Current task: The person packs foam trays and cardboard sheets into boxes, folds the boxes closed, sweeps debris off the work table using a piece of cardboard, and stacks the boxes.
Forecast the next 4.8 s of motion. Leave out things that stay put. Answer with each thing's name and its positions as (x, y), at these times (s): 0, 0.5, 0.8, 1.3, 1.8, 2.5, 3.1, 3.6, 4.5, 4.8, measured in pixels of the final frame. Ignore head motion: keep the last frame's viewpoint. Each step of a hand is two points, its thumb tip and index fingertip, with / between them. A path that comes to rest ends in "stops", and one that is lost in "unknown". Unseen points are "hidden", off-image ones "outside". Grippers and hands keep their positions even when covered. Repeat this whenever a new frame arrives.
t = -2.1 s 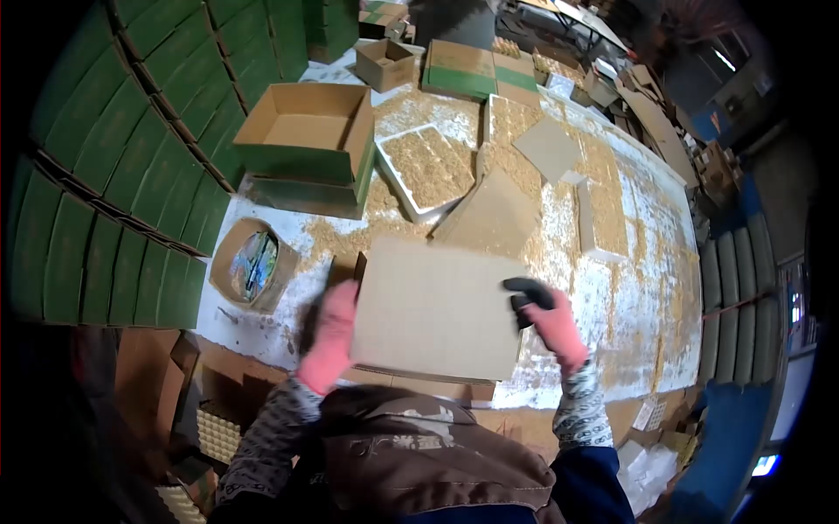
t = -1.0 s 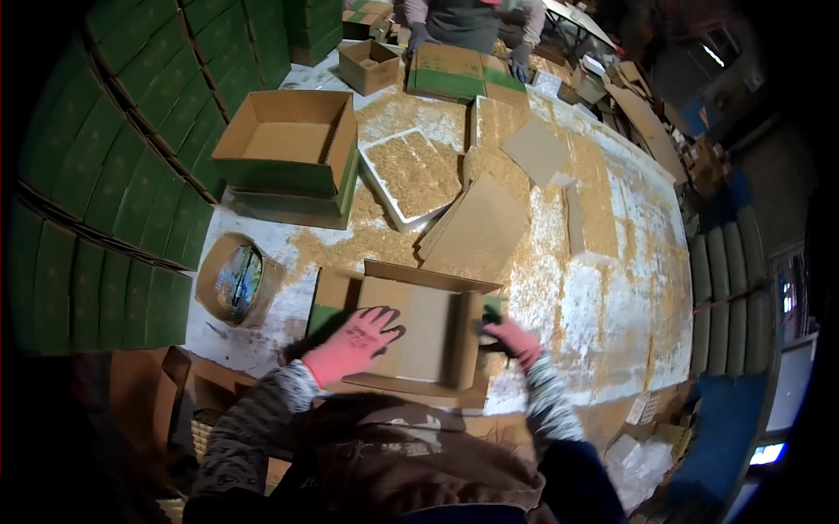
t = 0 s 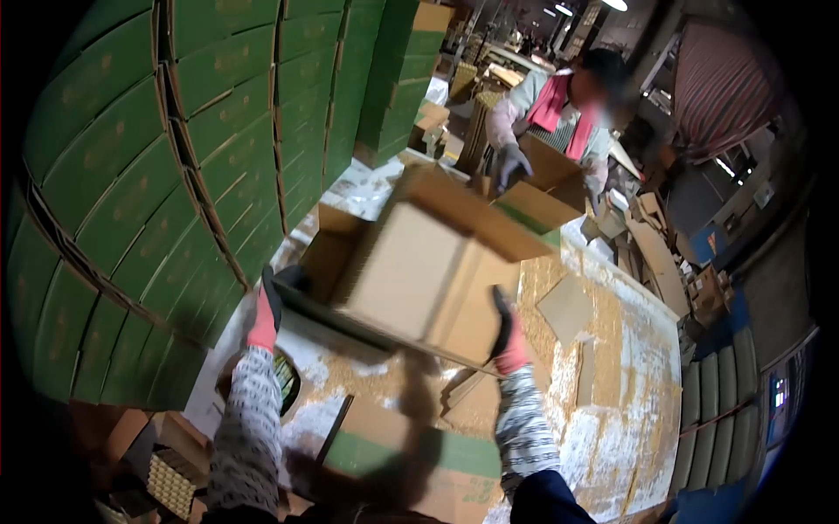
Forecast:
cardboard sheet: (404, 271) (346, 253) stops
green cardboard box: (433, 272) (347, 259) stops
green cardboard box: (413, 461) (413, 461) (420, 465) (470, 517) (451, 496) (398, 490) (399, 483) (405, 514) (435, 481) (435, 481)
foam tray with husks: (455, 325) (455, 325) (455, 325) (455, 325) (455, 325) (455, 325) (475, 320) (461, 465) (429, 474) (429, 474)
cardboard sheet: (475, 400) (475, 400) (475, 400) (475, 400) (475, 400) (475, 400) (475, 400) (475, 400) (520, 402) (512, 399)
left hand: (256, 282)/(262, 270) (302, 403)/(287, 370) (362, 512)/(349, 461) outside/(390, 507) (390, 491)/(382, 447) (336, 462)/(335, 427) (343, 463)/(340, 442) (385, 435)/(390, 418) (250, 386)/(243, 379) (319, 419)/(305, 408)
right hand: (495, 302)/(490, 288) (486, 415)/(501, 400) (483, 514)/(493, 503) (549, 504)/(582, 489) (520, 468)/(526, 450) (476, 459)/(477, 448) (494, 350)/(488, 353) (512, 514)/(518, 494) (514, 413)/(524, 389) (543, 372)/(541, 364)

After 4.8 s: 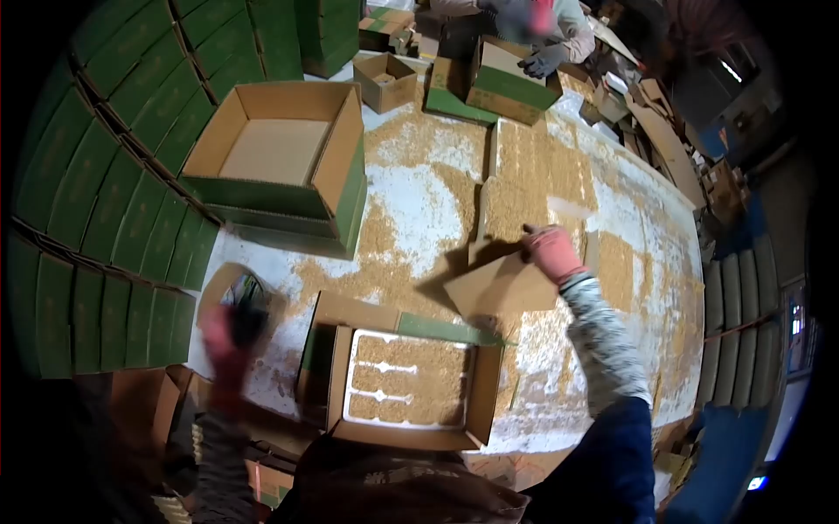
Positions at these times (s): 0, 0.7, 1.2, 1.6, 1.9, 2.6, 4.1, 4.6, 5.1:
green cardboard box: (413, 389) (415, 389) (431, 360) (442, 96) (272, 118) (265, 115) stops
cardboard sheet: (496, 284) (408, 391) (411, 360) (400, 115) (247, 110) (257, 103) stops
green cardboard box: (380, 318) (380, 318) (380, 318) (380, 318) (380, 318) (405, 375) (404, 364) (392, 374) (406, 377)
foam tray with husks: (612, 269) (612, 269) (612, 269) (612, 269) (612, 269) (612, 269) (612, 269) (615, 271) (609, 306)
left hand: (261, 325)/(245, 314) (341, 395)/(330, 368) (370, 365)/(375, 350) (198, 207)/(198, 193) (217, 212)/(212, 200) (333, 441)/(324, 388) (340, 374)/(341, 353) (353, 358)/(345, 340) (364, 359)/(368, 342)
right hand: (529, 250)/(526, 241) (508, 397)/(519, 358) (494, 360)/(489, 345) (525, 162)/(511, 150) (342, 123)/(354, 127) (509, 429)/(516, 415) (493, 440)/(516, 405) (601, 296)/(594, 304) (615, 336)/(627, 334)

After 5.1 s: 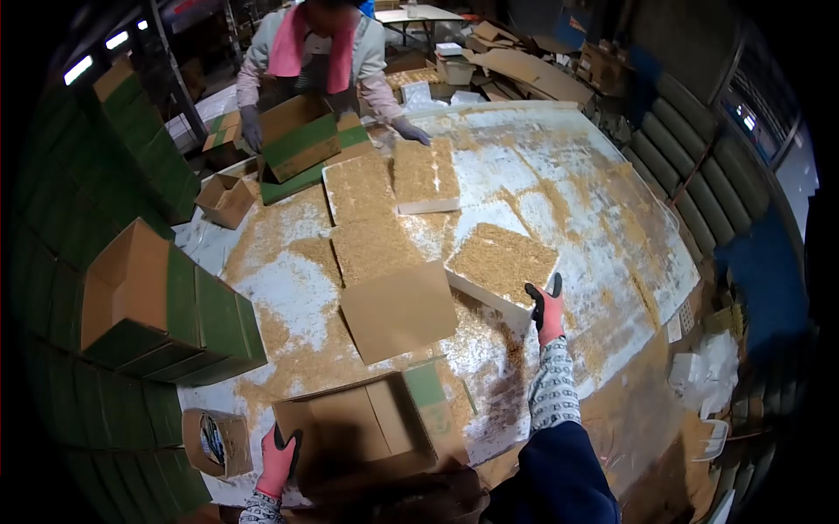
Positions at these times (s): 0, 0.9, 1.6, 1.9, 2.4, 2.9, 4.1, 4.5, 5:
green cardboard box: (354, 435) (372, 489) (350, 433) (351, 442) (351, 442) (347, 447) (105, 266) (139, 241) (112, 268)
foam tray with husks: (502, 269) (352, 443) (361, 434) (361, 434) (361, 434) hidden hidden hidden hidden
cardboard sheet: (399, 312) (399, 312) (399, 312) (390, 321) (346, 347) (335, 456) (94, 288) (119, 244) (95, 279)
left hand: (294, 438)/(291, 424) (293, 419)/(294, 409) (284, 450)/(268, 424) (213, 453)/(207, 450) (226, 454)/(212, 449) (289, 474)/(260, 453) (97, 372)/(97, 351) (136, 355)/(136, 347) (115, 377)/(105, 370)
right hand: (530, 290)/(550, 276) (416, 461)/(416, 409) (381, 379)/(384, 353) (413, 314)/(402, 277) (414, 368)/(388, 349) (392, 463)/(379, 445) (159, 271)/(144, 241) (192, 269)/(191, 240) (174, 266)/(189, 271)

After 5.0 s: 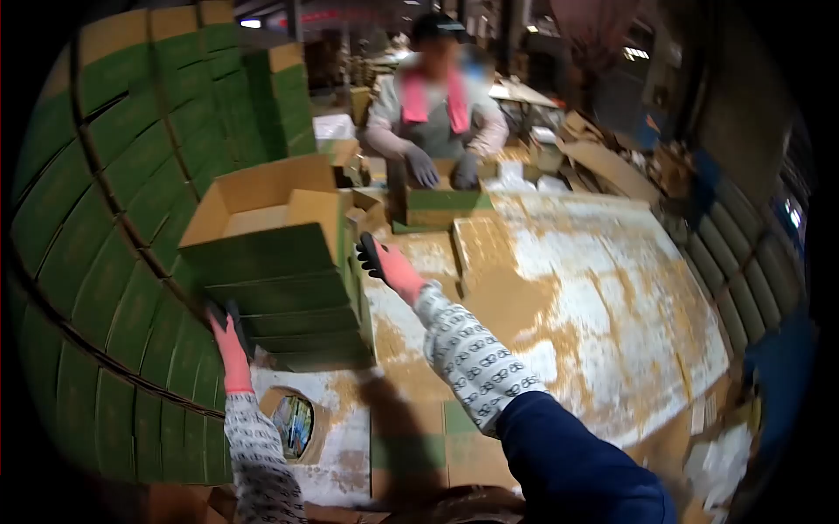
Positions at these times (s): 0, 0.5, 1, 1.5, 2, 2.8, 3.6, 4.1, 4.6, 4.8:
green cardboard box: (439, 452) (474, 437) (549, 453) (528, 425) (535, 446) (462, 442) (460, 449) (467, 449) stops
foam tray with husks: (503, 343) (503, 343) (503, 343) (503, 343) (503, 343) (503, 343) (511, 332) (532, 332) (537, 344) (528, 352)
cardboard sheet: (505, 301) (505, 301) (505, 301) (505, 301) (505, 301) (416, 339) (417, 365) stops
left hand: (224, 324)/(208, 313) (413, 496)/(405, 448) (457, 492)/(451, 466) (484, 445)/(478, 413) (453, 430)/(447, 397) (405, 439)/(400, 428) (401, 446)/(390, 426) (411, 440)/(403, 425) (407, 435)/(393, 419) (414, 428)/(403, 414)
right hand: (373, 247)/(371, 258) (547, 457)/(549, 453) (567, 409)/(593, 390) (473, 444)/(465, 433) (538, 443)/(551, 428) (485, 340)/(481, 344) (537, 355)/(551, 338) (571, 333)/(592, 319) (579, 368)/(580, 350) (565, 375)/(576, 353)

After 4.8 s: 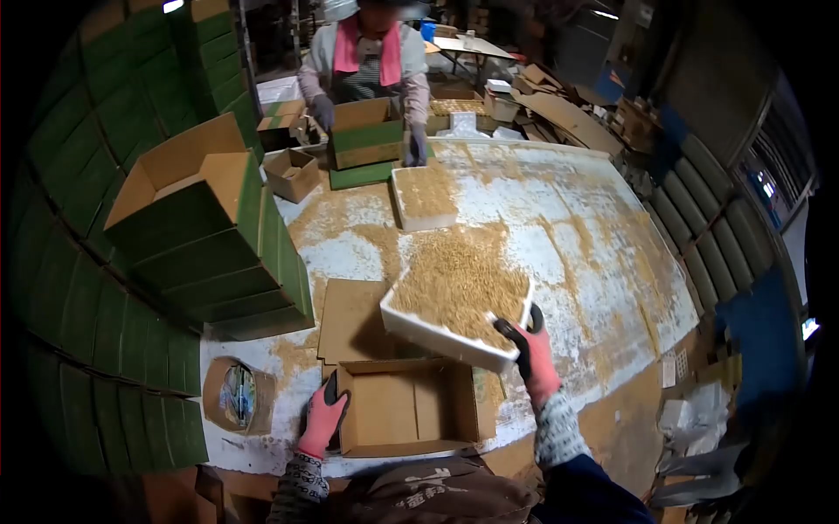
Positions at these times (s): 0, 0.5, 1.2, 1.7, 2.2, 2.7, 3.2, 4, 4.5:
green cardboard box: (406, 407) (358, 408) (418, 410) (415, 412) (410, 416) (410, 416) (401, 414) (409, 411) (398, 417)
foam tray with husks: (459, 304) (426, 388) (398, 412) (385, 407) (359, 412) (359, 412) (359, 412) (359, 412) hidden
cardboard sheet: (354, 320) (354, 320) (354, 320) (354, 320) (341, 322) (321, 313) (353, 299) (387, 418) (387, 421)
small card: hidden hidden hidden hidden (234, 404) (307, 398) (382, 407) hidden hidden
left hand: (348, 390)/(338, 375) (348, 385)/(343, 378) (355, 415)/(336, 390) (345, 417)/(330, 399) (239, 407)/(227, 403) (300, 403)/(289, 400) (356, 428)/(330, 404) (344, 429)/(335, 409) (348, 426)/(326, 404)
right hand: (501, 329)/(515, 305) (482, 400)/(486, 363) (389, 430)/(381, 399) (432, 406)/(415, 395) (381, 327)/(399, 307) (420, 291)/(423, 292) (373, 314)/(393, 287) (454, 418)/(455, 387) (437, 427)/(419, 405)

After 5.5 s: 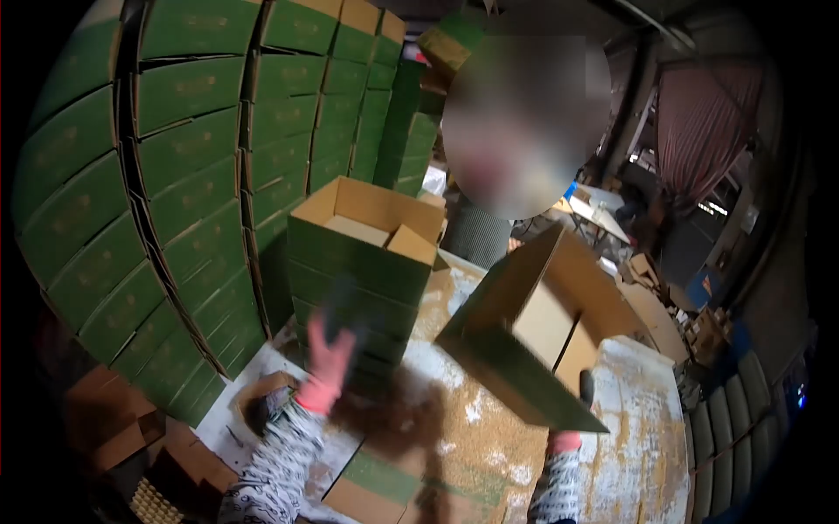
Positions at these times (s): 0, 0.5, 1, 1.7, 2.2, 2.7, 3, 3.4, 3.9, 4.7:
green cardboard box: (351, 321) (351, 321) (369, 308) (333, 291) stops
green cardboard box: (354, 291) (354, 291) (379, 262) (337, 259) stops
green cardboard box: (364, 238) (364, 238) (389, 214) (342, 219) stops
green cardboard box: (544, 327) (377, 207) (380, 154) (353, 174) stops
flattened green and brown box: (413, 491) (413, 491) (413, 491) (394, 490) (398, 494) (408, 499) (435, 486) (388, 424) (501, 457) (576, 510)
small carton of colorful cards: (266, 403) (266, 403) (266, 403) (266, 403) (266, 403) (266, 403) (281, 384) (277, 360) stops
left hand: (333, 331)/(320, 312) (298, 261)/(284, 240) (259, 386)/(240, 366) (265, 439)/(270, 437) (283, 462)/(278, 457) (267, 450)/(257, 446) (270, 416)/(262, 405) (320, 505)/(312, 483) outside/(325, 496) outside/(330, 492)
right hand: (574, 383)/(561, 370) (450, 240)/(438, 240) (380, 383)/(400, 359) (423, 463)/(435, 440) (449, 502)/(464, 476) (464, 498)/(469, 479) (490, 493)/(500, 484) (435, 452)/(438, 459) (530, 474)/(538, 481) outside

